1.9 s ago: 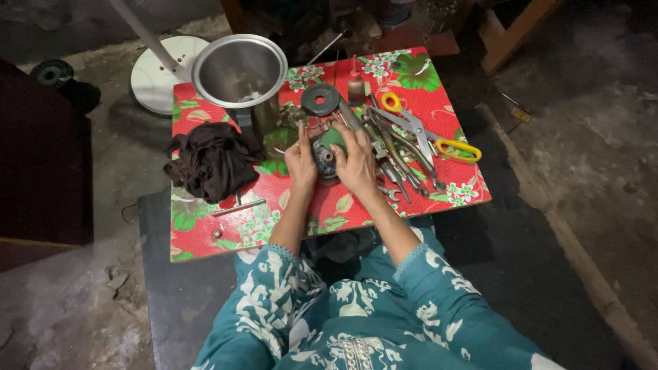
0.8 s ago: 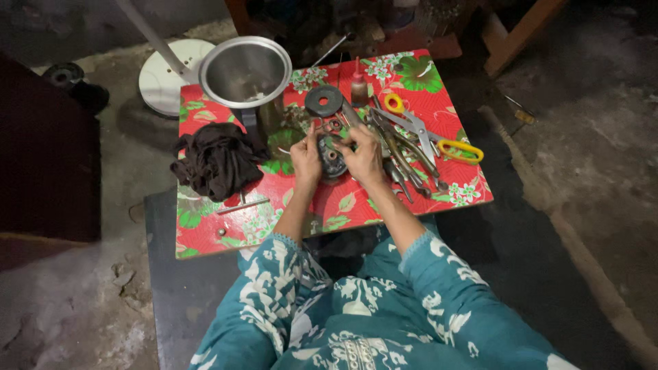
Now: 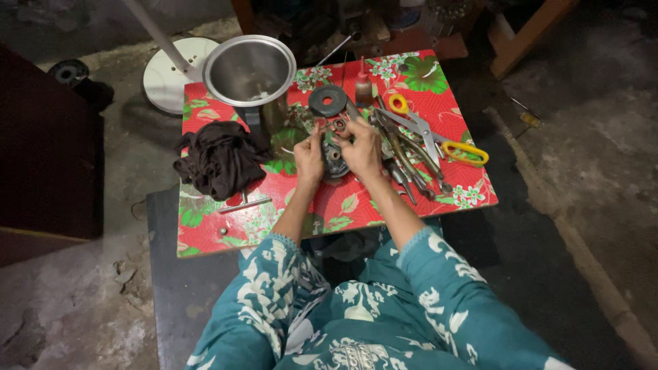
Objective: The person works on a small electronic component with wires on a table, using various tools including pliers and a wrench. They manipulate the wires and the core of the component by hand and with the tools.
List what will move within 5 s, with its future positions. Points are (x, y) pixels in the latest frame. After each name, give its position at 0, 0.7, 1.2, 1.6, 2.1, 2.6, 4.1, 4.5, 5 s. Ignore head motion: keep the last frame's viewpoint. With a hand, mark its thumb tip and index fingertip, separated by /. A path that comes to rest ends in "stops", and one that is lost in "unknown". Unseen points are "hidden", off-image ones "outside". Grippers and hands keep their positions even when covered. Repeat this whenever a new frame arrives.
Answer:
small green-grey sandpaper piece: (338, 139) (351, 147) (350, 151) (339, 140) (344, 141) (342, 138) (347, 151) (348, 143) (339, 144)
left hand: (316, 129)/(327, 133) (313, 126)/(325, 133) (312, 128)/(326, 137) (313, 129)/(327, 134) (313, 130)/(327, 139) (314, 131)/(327, 136) (306, 140)/(314, 136) (315, 127)/(321, 127) (315, 131)/(324, 135)
right hand: (336, 141)/(346, 137) (343, 149)/(354, 150) (340, 152)/(351, 152) (334, 141)/(344, 137) (339, 144)/(351, 140) (336, 142)/(351, 141) (335, 159)/(347, 139) (346, 150)/(347, 147) (340, 150)/(339, 142)

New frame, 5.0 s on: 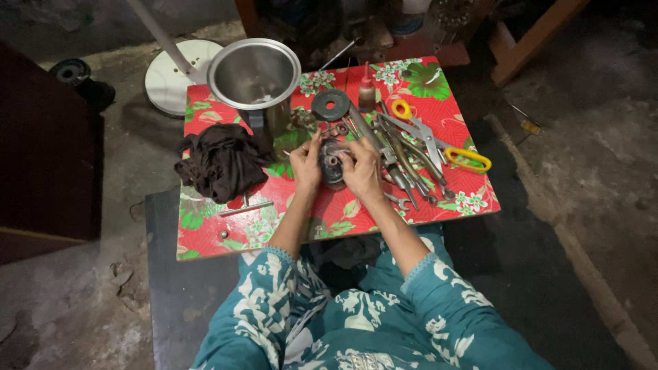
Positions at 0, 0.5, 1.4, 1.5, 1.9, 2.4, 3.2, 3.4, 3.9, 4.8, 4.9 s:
round metal housing with central bushing: (333, 162) (333, 163) (333, 161) (331, 162) (334, 164) (335, 162) (334, 150) stops
small green-grey sandpaper piece: (341, 150) (342, 145) (347, 148) (347, 153) (350, 166) (341, 165) (353, 156) (354, 154) (347, 161) (348, 167) (349, 167)
left hand: (317, 136)/(326, 141) (317, 135)/(326, 147) (316, 136)/(325, 142) (316, 135)/(325, 143) (315, 140)/(322, 138) (318, 138)/(325, 143) (329, 150)/(321, 135) (344, 159)/(345, 145) (335, 153)/(333, 153) (340, 164)/(337, 167) (340, 165)/(336, 167)
right hand: (342, 156)/(341, 148) (339, 144)/(347, 144) (344, 145)/(351, 145) (344, 153)/(351, 153) (347, 164)/(353, 162) (340, 171)/(342, 163) (352, 163)/(351, 158) (352, 162)/(352, 156) (343, 169)/(348, 152) (348, 171)/(348, 165) (349, 173)/(347, 169)

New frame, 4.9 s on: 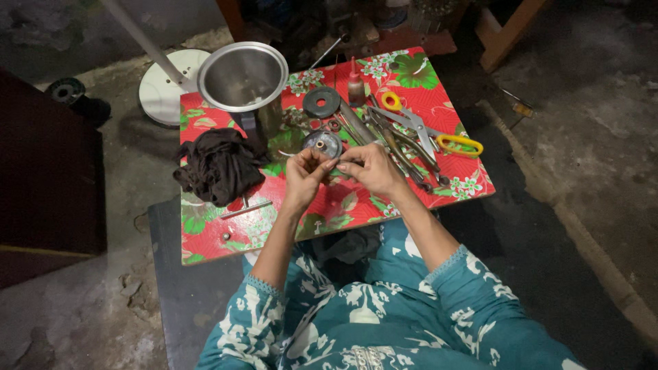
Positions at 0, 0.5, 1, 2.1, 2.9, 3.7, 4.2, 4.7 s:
small green-grey sandpaper piece: (340, 162) (338, 163) (332, 163) (348, 151) (322, 153) (324, 154) hidden hidden
left hand: (332, 161)/(328, 164) (332, 173)/(333, 153) (327, 163)/(327, 157) (330, 154)/(311, 138) (295, 136)/(300, 130) (298, 136)/(303, 130) stops
right hand: (342, 168)/(339, 165) (344, 161)/(347, 158) (334, 165)/(334, 166) (342, 149)/(346, 148) (325, 157)/(329, 153) (322, 153)/(332, 154) (328, 168)/(325, 164) (320, 153)/(330, 154)

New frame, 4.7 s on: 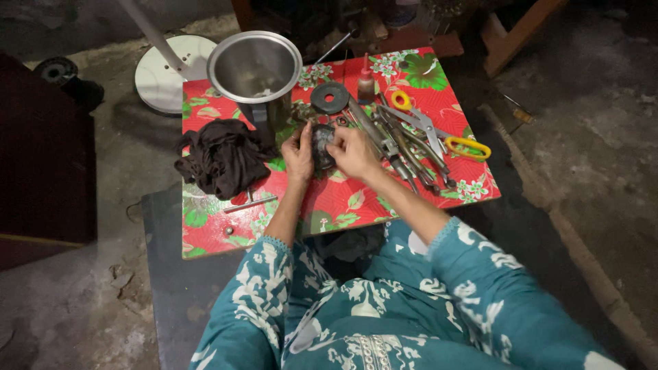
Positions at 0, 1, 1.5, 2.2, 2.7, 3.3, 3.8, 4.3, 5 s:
small green-grey sandpaper piece: hidden hidden (334, 156) (332, 149) (331, 144) (337, 137) (335, 131) (334, 128) (341, 136)
right hand: (329, 147)/(339, 148) (339, 160)/(335, 153) (330, 148)/(335, 149) (328, 148)/(333, 153) (327, 144)/(333, 142) (335, 140)/(336, 143) (333, 129)/(336, 136) (332, 130)/(336, 136) (341, 131)/(342, 138)

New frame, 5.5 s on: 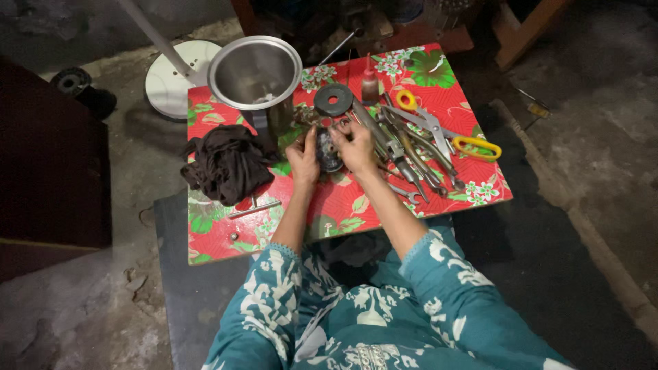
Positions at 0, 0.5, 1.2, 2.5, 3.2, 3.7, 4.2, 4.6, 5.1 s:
small green-grey sandpaper piece: (336, 132) (336, 134) (343, 135) hidden hidden hidden hidden hidden (370, 154)
right hand: (331, 129)/(338, 134) (333, 131)/(341, 134) (340, 132)/(344, 141) (336, 150)/(342, 149) (337, 151)/(339, 157) (344, 182)/(345, 164) (336, 149)/(341, 145) (344, 162)/(339, 151) (365, 131)/(369, 125)

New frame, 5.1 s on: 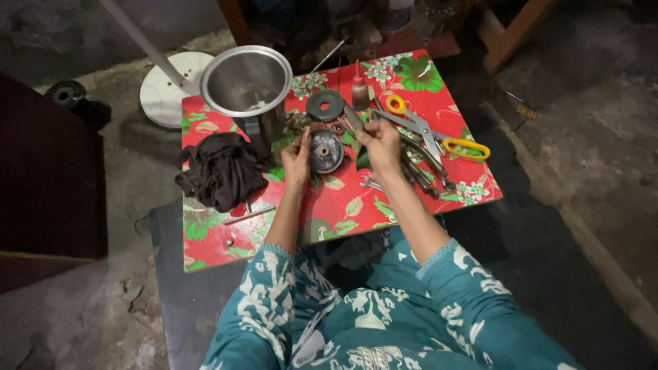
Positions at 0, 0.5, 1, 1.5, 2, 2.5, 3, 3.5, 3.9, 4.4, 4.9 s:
small green-grey sandpaper piece: (363, 154) (336, 151) (338, 154) (339, 157) (340, 156) (339, 155) (356, 148) (332, 144) stops
left hand: (307, 136)/(315, 133) (304, 132)/(311, 138) (306, 135)/(310, 141) (307, 136)/(311, 143) (306, 138)/(310, 141) (305, 135)/(309, 143) (346, 183)/(307, 130) (344, 173)/(312, 129) (338, 173)/(299, 126) (338, 169)/(299, 133) (342, 166)/(299, 133)
right hand: (358, 132)/(361, 126) (334, 151)/(336, 148) (340, 157)/(339, 152) (339, 161)/(340, 157) (339, 160)/(341, 157) (337, 163)/(338, 150) (354, 154)/(357, 145) (336, 148)/(332, 144) (333, 155)/(328, 142) (331, 157)/(324, 143) (336, 154)/(328, 140)

